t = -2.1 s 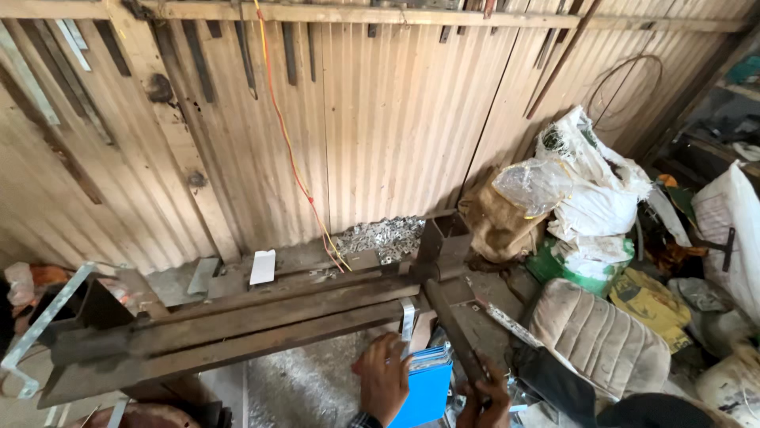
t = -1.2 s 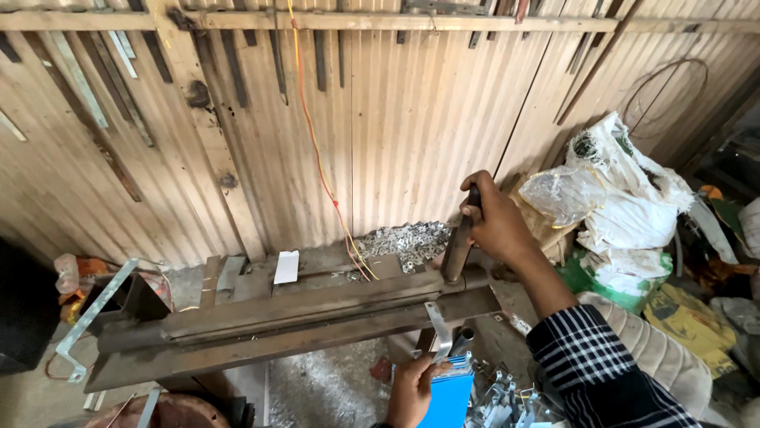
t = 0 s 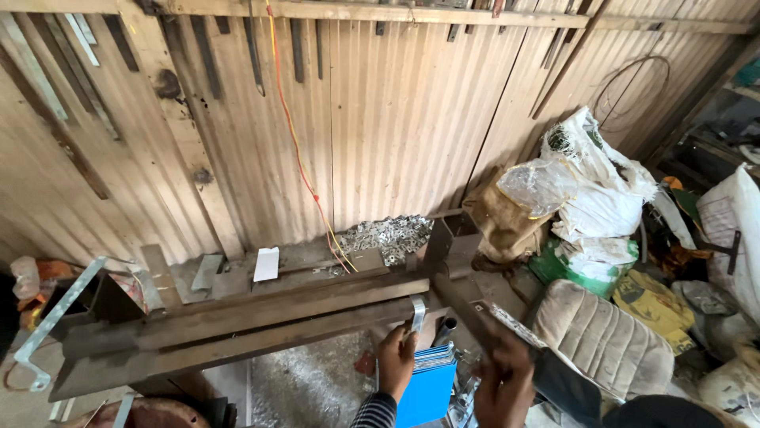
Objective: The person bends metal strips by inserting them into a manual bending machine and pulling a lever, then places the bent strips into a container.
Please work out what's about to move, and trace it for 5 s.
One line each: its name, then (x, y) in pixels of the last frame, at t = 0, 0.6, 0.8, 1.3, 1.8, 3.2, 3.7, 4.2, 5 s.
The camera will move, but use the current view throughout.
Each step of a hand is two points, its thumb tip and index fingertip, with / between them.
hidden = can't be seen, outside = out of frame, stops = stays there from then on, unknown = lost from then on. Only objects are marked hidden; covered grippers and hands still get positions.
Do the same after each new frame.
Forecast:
bending machine lever: (470, 319) (469, 293) (450, 245) (447, 228) (445, 227) hidden hidden (454, 236) (437, 235)
galvanized metal strip: (418, 317) (420, 318) (431, 341) (506, 351) hidden hidden hidden hidden hidden
galvanized metal strip: hidden hidden hidden hidden hidden hidden hidden (225, 405) (441, 411)
left hand: (414, 337)/(413, 327) (421, 344)/(415, 344) (431, 363)/(426, 369) (519, 371)/(493, 360) outside outside outside (204, 405)/(206, 388) (437, 417)/(444, 409)
right hand: (491, 353)/(502, 351) (488, 320)/(498, 302) (458, 226)/(469, 203) (457, 206)/(463, 184) (459, 205)/(460, 177) unknown

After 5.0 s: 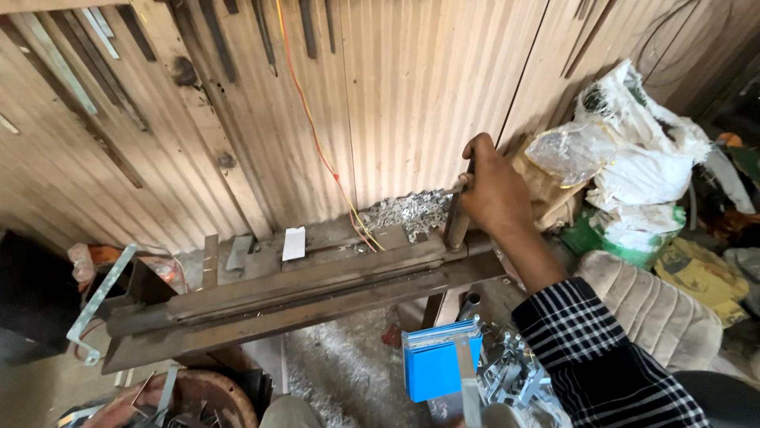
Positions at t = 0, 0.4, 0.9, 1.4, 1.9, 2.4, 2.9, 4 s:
bending machine lever: (461, 207) (461, 210) (463, 209) (487, 293) (495, 273) (464, 208) (465, 207) (488, 307)
galvanized metal strip: (468, 380) (440, 297) (440, 288) (438, 296) (447, 280) (507, 326) (442, 286) (445, 301)
left hand: (463, 386)/(470, 379) (438, 323)/(444, 321) (434, 311)/(441, 307) (426, 324)/(426, 311) (453, 325)/(452, 315) (474, 343)/(484, 331) (442, 307)/(443, 301) (443, 327)/(434, 314)
right hand: (466, 182)/(472, 153) (471, 181)/(475, 156) (474, 187)/(482, 161) (507, 320)/(520, 316) (509, 293)/(521, 280) (472, 189)/(480, 169) (473, 188)/(480, 168) (503, 351)/(511, 346)

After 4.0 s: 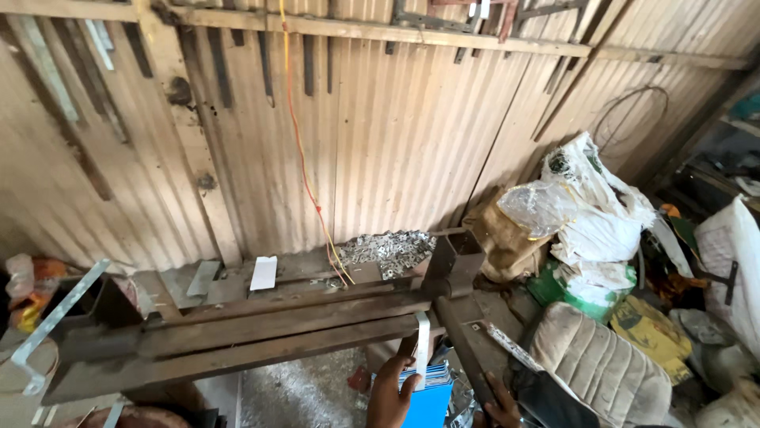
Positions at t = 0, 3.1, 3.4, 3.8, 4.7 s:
bending machine lever: (465, 354) (459, 248) (452, 245) (453, 255) (475, 309)
galvanized metal strip: hidden outside (393, 363) (422, 335) (419, 329)
left hand: (420, 372)/(411, 358) outside (397, 397)/(402, 391) (419, 362)/(423, 344) (409, 352)/(407, 345)
right hand: (478, 402)/(486, 397) (470, 198)/(485, 200) (459, 203)/(472, 197) (459, 211)/(470, 208) (493, 314)/(502, 309)

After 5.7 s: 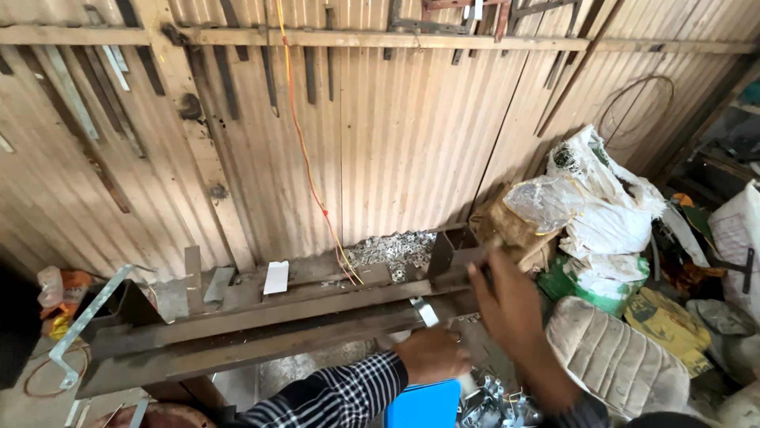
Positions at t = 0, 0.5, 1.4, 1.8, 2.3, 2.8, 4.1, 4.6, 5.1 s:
bending machine lever: (463, 271) (445, 254) (448, 252) (472, 323) (461, 342) (450, 260) hidden hidden (447, 244)
galvanized metal strip: (427, 315) (459, 343) (425, 321) (426, 325) (424, 331) (451, 365) hidden hidden hidden
left hand: (451, 368)/(448, 366) (449, 378)/(443, 371) (427, 339)/(434, 342) (426, 343)/(430, 338) (426, 352)/(428, 352) (457, 389)/(456, 400) outside outside outside
right hand: (472, 270)/(485, 265) (445, 218)/(456, 216) (450, 215)/(458, 212) (490, 343)/(493, 333) (475, 382)/(488, 380) (454, 230)/(465, 226) unknown

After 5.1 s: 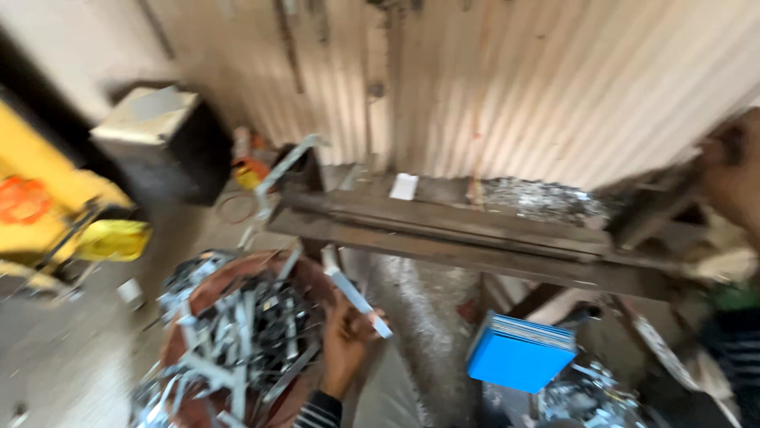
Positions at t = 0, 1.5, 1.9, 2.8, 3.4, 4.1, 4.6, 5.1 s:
bending machine lever: (665, 204) (678, 249) (632, 337) (675, 226) (671, 221) (672, 269) (628, 331) (674, 224)
galvanized metal strip: (354, 294) (557, 285) (568, 298) (609, 339) (561, 288) (563, 287) (559, 310) (605, 386)
left hand: (367, 320)/(364, 300) (544, 305)/(541, 304) (559, 347)/(566, 341) (617, 346)/(621, 342) (547, 313)/(556, 291) (561, 307)/(568, 307) (554, 342)/(548, 331) (597, 418)/(586, 416)
right hand: (705, 143)/(723, 132) (707, 246)/(722, 243) (631, 386)/(644, 392) (689, 195)/(697, 196) (685, 193)/(695, 195) (682, 280)/(691, 282) (652, 382)/(652, 384) (723, 192)/(722, 176)

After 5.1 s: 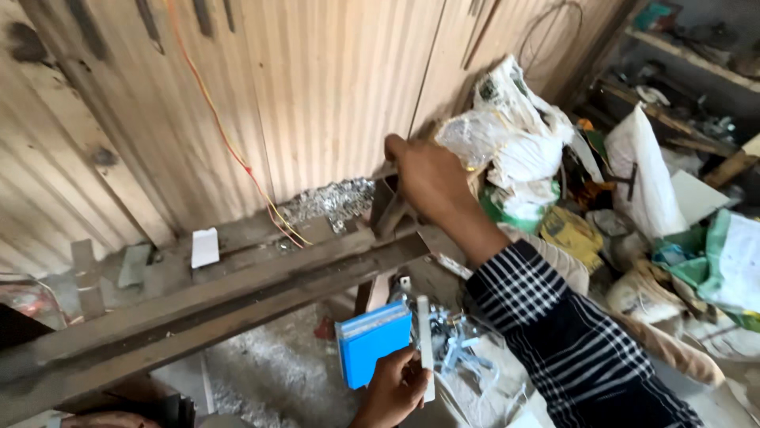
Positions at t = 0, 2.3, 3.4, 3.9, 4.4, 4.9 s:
bending machine lever: (389, 202) hidden (375, 202) (403, 241) (406, 253) (379, 205)
galvanized metal strip: hidden outside (364, 273) (365, 278) (364, 270) hidden
left hand: (430, 369)/(423, 374) outside (361, 295)/(365, 289) (361, 299)/(363, 294) (379, 322)/(379, 316) (399, 323)/(401, 314)

